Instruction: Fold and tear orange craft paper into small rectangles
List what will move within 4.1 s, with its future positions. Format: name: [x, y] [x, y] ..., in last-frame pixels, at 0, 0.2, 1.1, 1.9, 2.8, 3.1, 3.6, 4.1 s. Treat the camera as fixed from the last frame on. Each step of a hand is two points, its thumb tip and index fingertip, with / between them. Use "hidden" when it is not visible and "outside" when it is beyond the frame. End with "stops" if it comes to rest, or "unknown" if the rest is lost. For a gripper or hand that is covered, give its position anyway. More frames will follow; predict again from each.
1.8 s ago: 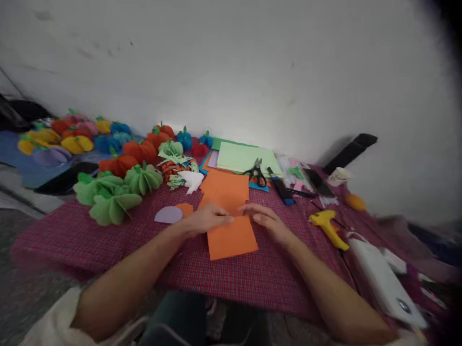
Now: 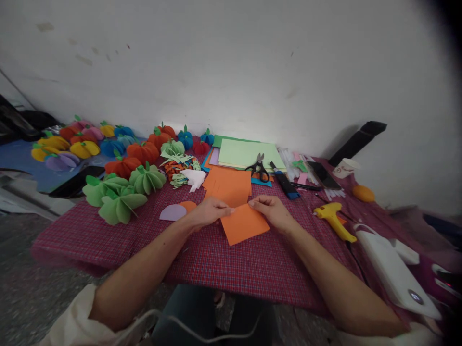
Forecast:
folded orange paper rectangle: [244, 224] [244, 222] [239, 226] [232, 222] [250, 228] [251, 202] [242, 202] [247, 207]
left hand: [236, 210]/[224, 219] [232, 208]/[224, 220] [236, 207]/[223, 216] [230, 208]/[215, 214] [231, 209]/[225, 219] [231, 195]/[236, 198] [233, 198]/[230, 203] [238, 206]/[237, 213]
right hand: [251, 203]/[250, 208] [253, 201]/[253, 206] [250, 204]/[250, 210] [263, 200]/[264, 207] [254, 212]/[254, 218] [263, 192]/[260, 196] [253, 201]/[253, 207] [255, 201]/[251, 204]

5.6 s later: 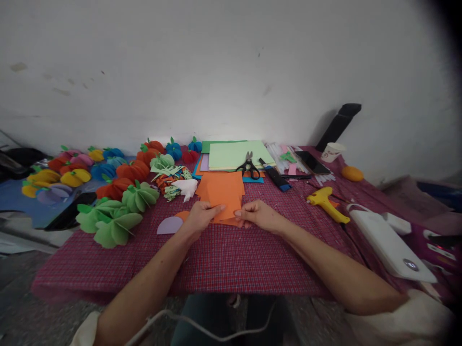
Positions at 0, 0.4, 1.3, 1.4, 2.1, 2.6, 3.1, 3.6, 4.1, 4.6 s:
folded orange paper rectangle: [225, 201] [228, 204] [232, 218] [231, 219] [226, 213] [227, 210] [229, 255] [227, 254] [232, 256] [235, 251]
left hand: [226, 207]/[226, 213] [230, 212]/[233, 210] [235, 222]/[237, 220] [235, 223]/[237, 220] [230, 210]/[231, 207] [211, 192]/[217, 192] [235, 237]/[222, 243] [234, 238]/[218, 241] [232, 235]/[218, 240] [229, 227]/[215, 235]
right hand: [237, 214]/[237, 223] [239, 208]/[245, 216] [246, 197]/[249, 206] [245, 198]/[248, 207] [237, 213]/[244, 221] [242, 209]/[242, 214] [240, 239]/[243, 245] [241, 236]/[244, 243] [239, 236]/[239, 241] [243, 239]/[248, 241]

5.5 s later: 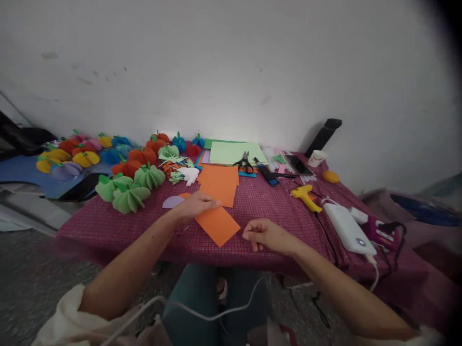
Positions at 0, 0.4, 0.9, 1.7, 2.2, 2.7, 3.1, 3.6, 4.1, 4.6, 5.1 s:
folded orange paper rectangle: [218, 224] [220, 230] [223, 197] [220, 195] [220, 201] [224, 211] [225, 213] [225, 208] [228, 188] stops
left hand: [222, 204]/[216, 214] [228, 207]/[216, 217] [227, 212]/[229, 204] [227, 208]/[229, 207] [218, 205]/[220, 201] [215, 210]/[220, 212] [215, 211]/[219, 216] [217, 207]/[221, 206] [228, 182]/[222, 191] [228, 183]/[226, 191] [230, 183]/[230, 189]
right hand: [245, 233]/[247, 238] [226, 220]/[234, 230] [235, 196]/[231, 202] [228, 202]/[226, 213] [235, 195]/[236, 203] [232, 190]/[231, 194] [230, 191]/[229, 193] [235, 189]/[234, 193] [238, 178]/[234, 176] [242, 176]/[242, 184] [238, 179]/[235, 181]

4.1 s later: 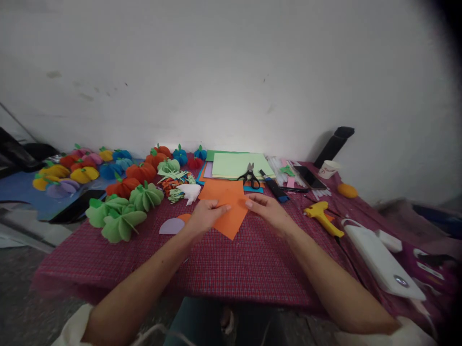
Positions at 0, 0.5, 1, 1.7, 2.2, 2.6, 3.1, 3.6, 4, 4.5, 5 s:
folded orange paper rectangle: [233, 214] [234, 214] [234, 213] [225, 209] [223, 209] [230, 210] [235, 214] [235, 218] [235, 219] [233, 221] [227, 214]
left hand: [233, 208]/[227, 217] [233, 207]/[231, 215] [235, 208]/[236, 213] [226, 201]/[227, 206] [221, 199]/[224, 201] [228, 204]/[231, 208] [233, 208]/[236, 211] [232, 206]/[233, 213] [234, 208]/[237, 209] [234, 208]/[236, 212] [226, 204]/[227, 205]
right hand: [245, 204]/[240, 200] [249, 199]/[249, 207] [245, 202]/[241, 204] [235, 216]/[239, 225] [234, 220]/[237, 230] [239, 209]/[242, 218] [245, 202]/[244, 205] [245, 203]/[245, 209] [245, 204]/[246, 211] [247, 203]/[247, 211] [238, 212]/[239, 219]

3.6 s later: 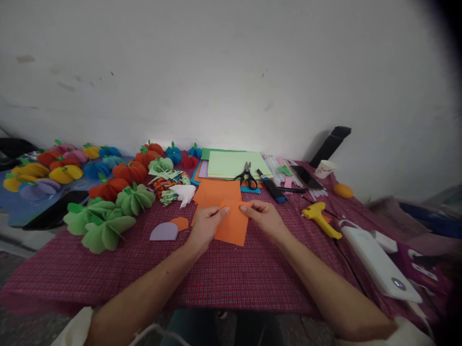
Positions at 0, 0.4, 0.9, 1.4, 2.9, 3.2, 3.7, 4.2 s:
folded orange paper rectangle: [232, 223] [233, 223] [231, 226] [225, 218] [231, 259] [225, 247] [222, 251] [231, 267]
left hand: [229, 211]/[230, 216] [232, 212]/[235, 212] [232, 212]/[233, 216] [224, 207]/[224, 208] [237, 236]/[228, 245] [228, 224]/[219, 235] [228, 228]/[220, 236] [237, 246]/[227, 254]
right hand: [243, 207]/[243, 213] [244, 208]/[244, 214] [245, 207]/[246, 215] [236, 216]/[237, 223] [238, 245]/[249, 251] [247, 240]/[248, 251] [233, 234]/[243, 244] [241, 249]/[240, 253]

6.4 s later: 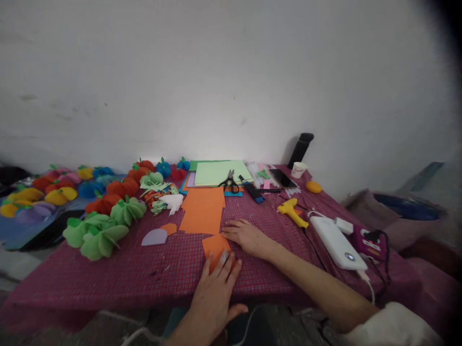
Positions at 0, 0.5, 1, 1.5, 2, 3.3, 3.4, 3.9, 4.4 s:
folded orange paper rectangle: [218, 254] [222, 257] [219, 253] [217, 254] [226, 245] [224, 252] stops
blue and black utility knife: [254, 192] [254, 192] [254, 192] [254, 192] [254, 192] [275, 265] [281, 278] [286, 299] [273, 257]
left hand: [251, 316]/[245, 265] [223, 263]/[231, 243] [244, 299]/[245, 263] [245, 326]/[246, 272] [233, 272]/[242, 255] [229, 279]/[236, 251] [230, 276]/[237, 251] [228, 267]/[234, 253] [229, 268]/[234, 254]
right hand: [234, 242]/[221, 236] [242, 268]/[227, 260] [238, 239]/[231, 236] [221, 236]/[222, 235] [229, 230]/[230, 234] [283, 280]/[272, 260] [285, 290]/[274, 269] [287, 312]/[275, 279] [263, 268]/[263, 255]

